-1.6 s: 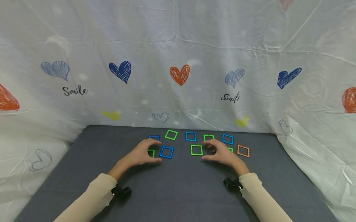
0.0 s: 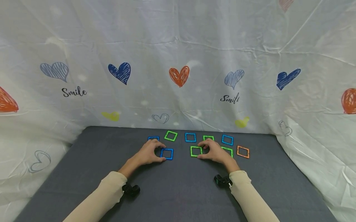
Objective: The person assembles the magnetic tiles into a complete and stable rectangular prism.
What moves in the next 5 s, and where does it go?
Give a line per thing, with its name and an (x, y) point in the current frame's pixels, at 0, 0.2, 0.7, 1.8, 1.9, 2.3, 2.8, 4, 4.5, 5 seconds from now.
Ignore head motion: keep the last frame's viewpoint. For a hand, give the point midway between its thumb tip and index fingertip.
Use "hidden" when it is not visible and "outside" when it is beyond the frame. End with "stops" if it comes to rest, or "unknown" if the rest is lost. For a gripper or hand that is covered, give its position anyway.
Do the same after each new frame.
blue square magnetic tile: (167, 154) (168, 154) (171, 153) (178, 153) stops
left hand: (165, 154) (165, 153) (169, 152) (175, 153) (176, 153) (176, 154) (176, 154) (159, 153) (147, 155) (142, 157)

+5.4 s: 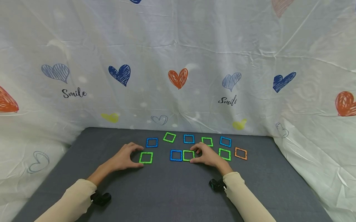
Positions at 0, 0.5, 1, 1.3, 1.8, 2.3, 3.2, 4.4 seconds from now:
green square magnetic tile: (146, 158) (146, 158) (146, 158) (145, 156) (145, 153) (145, 150) (148, 149) (158, 149)
left hand: (142, 158) (145, 158) (144, 158) (144, 156) (143, 154) (142, 151) (147, 148) (157, 148)

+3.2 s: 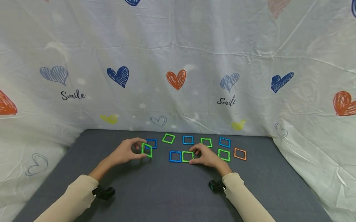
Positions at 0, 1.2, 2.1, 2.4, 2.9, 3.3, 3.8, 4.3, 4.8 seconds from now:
green square magnetic tile: (147, 150) (157, 150) (162, 152) (164, 153) stops
left hand: (146, 150) (156, 149) (163, 151) (164, 152) stops

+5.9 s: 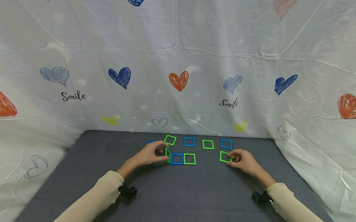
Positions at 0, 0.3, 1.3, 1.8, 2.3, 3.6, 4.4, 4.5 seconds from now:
green square magnetic tile: (226, 157) (226, 157) (226, 156) (224, 151) (219, 152) (203, 154) (198, 156) (197, 156)
right hand: (226, 161) (226, 162) (227, 161) (226, 155) (220, 154) (207, 153) (202, 154) (201, 155)

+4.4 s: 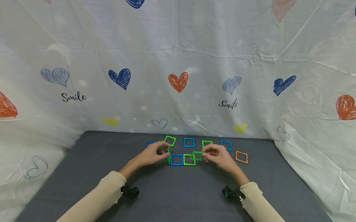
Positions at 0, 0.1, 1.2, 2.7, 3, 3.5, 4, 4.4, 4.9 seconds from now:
green square magnetic tile: (197, 156) (196, 157) (185, 159) (177, 162) stops
right hand: (202, 155) (200, 155) (189, 157) (180, 160) (180, 160) (179, 160) (179, 160) (181, 159) (190, 158)

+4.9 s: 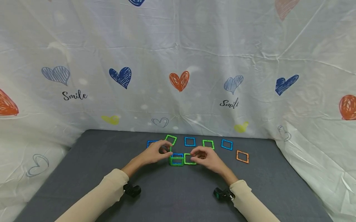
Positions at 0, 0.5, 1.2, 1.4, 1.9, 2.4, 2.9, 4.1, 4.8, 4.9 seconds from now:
right hand: (190, 157) (203, 156) (221, 158) (227, 158) (241, 158) (246, 160) (243, 159) (245, 161) (248, 157) (248, 156)

